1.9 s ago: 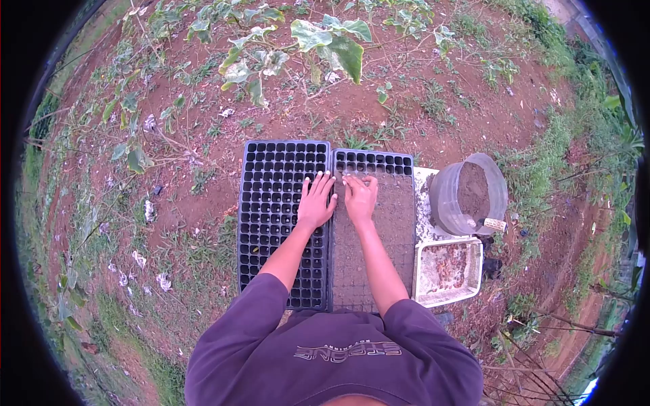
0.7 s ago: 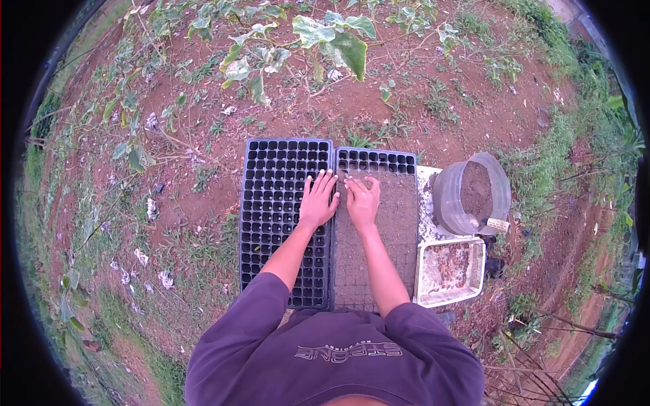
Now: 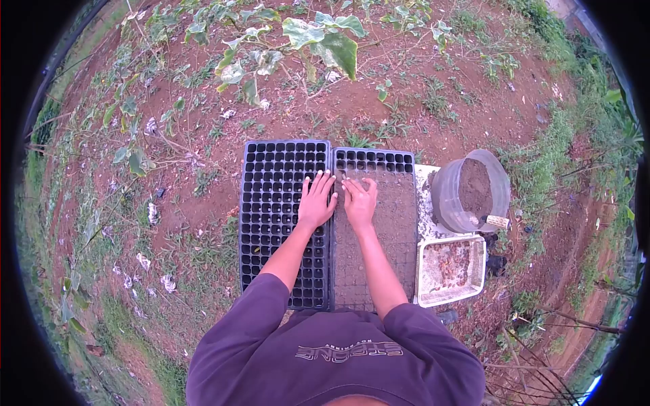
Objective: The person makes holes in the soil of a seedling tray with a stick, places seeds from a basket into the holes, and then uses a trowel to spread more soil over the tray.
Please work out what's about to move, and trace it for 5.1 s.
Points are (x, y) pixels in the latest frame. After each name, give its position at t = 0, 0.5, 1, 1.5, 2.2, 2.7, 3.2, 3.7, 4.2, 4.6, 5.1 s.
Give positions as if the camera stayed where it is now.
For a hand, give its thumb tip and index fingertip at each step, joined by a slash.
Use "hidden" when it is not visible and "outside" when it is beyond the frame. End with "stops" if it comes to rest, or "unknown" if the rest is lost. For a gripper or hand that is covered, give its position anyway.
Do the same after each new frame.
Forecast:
small thin stick: (344, 177) (345, 185) (378, 218) (424, 251) (454, 286) (435, 281) (438, 269) hidden hidden hidden hidden
left hand: (335, 195)/(332, 176) (336, 197)/(332, 176) (336, 209)/(334, 191) (377, 255)/(381, 242) (421, 290)/(424, 271) (422, 291)/(419, 267) (421, 285)/(421, 265) (430, 281)/(431, 261) stops
right hand: (345, 187)/(345, 181) (349, 195)/(349, 188) (381, 228)/(382, 222) (426, 261)/(428, 255) (454, 291)/(458, 282) (438, 284)/(442, 281) (436, 277)/(439, 272) (452, 283)/(451, 277) (462, 278)/(465, 267) (465, 276)/(470, 265) (468, 275)/(471, 266)

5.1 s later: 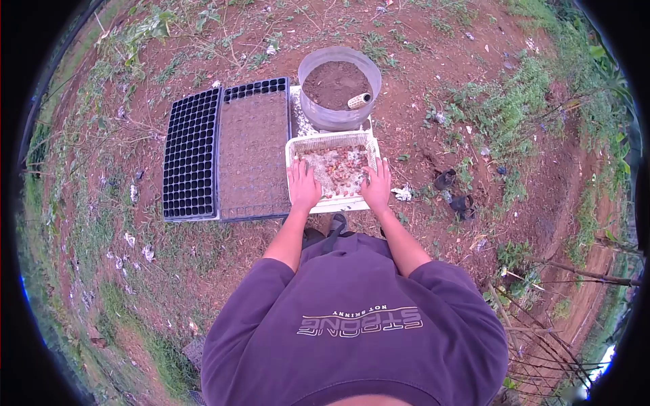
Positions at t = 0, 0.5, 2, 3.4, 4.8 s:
left hand: (315, 180)/(311, 166) (315, 181)/(312, 169) (315, 181)/(310, 169) (242, 153)/(238, 139) (222, 121)/(220, 111)
right hand: (364, 180)/(365, 168) (366, 180)/(365, 170) (327, 170)/(327, 165) (273, 137)/(273, 130) (230, 113)/(228, 103)

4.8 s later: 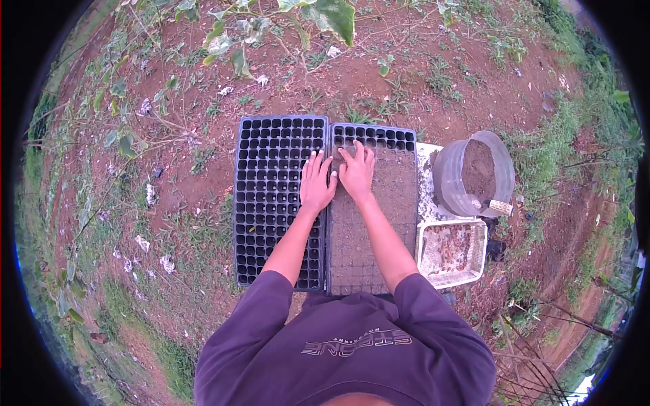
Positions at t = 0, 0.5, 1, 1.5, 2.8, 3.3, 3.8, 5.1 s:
small thin stick: (425, 247) (425, 247) (425, 247) hidden (423, 254) (399, 245) (353, 184) (345, 153)
left hand: (333, 173)/(329, 157) (333, 174)/(329, 157) (332, 181)/(333, 166) (387, 240)/(391, 228) (409, 267)/(415, 251) (361, 253)/(362, 240) (321, 193)/(320, 178) (332, 172)/(326, 151)
right hand: (346, 165)/(342, 150) (342, 166)/(341, 149) (370, 200)/(369, 184) (414, 235)/(414, 224) (425, 260)/(428, 257) (405, 249)/(406, 245) (362, 192)/(362, 187) (357, 160)/(354, 155)

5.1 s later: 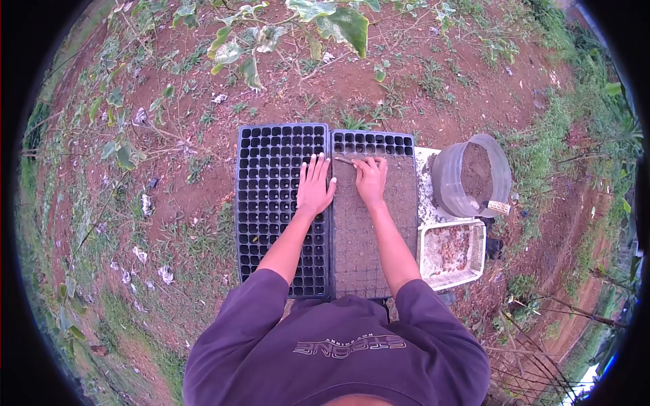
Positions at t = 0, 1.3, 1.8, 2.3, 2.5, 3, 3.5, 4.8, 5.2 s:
small thin stick: (345, 160) (349, 160) (373, 196) (400, 238) (414, 251) (426, 247) stops
left hand: (333, 180)/(326, 158) (334, 181)/(327, 159) (331, 195)/(330, 176) (371, 262)/(372, 248) (387, 271)/(389, 258) (413, 279)/(417, 262) (383, 283)/(380, 270) (366, 298)/(360, 296) (366, 299)/(361, 297)
right hand: (357, 166)/(355, 162) (357, 171)/(359, 165) (379, 211)/(382, 201) (409, 259)/(414, 251) (421, 270)/(426, 262) (431, 259)/(438, 252) (412, 284)/(416, 276) (385, 298)/(390, 293) (385, 298)/(390, 294)

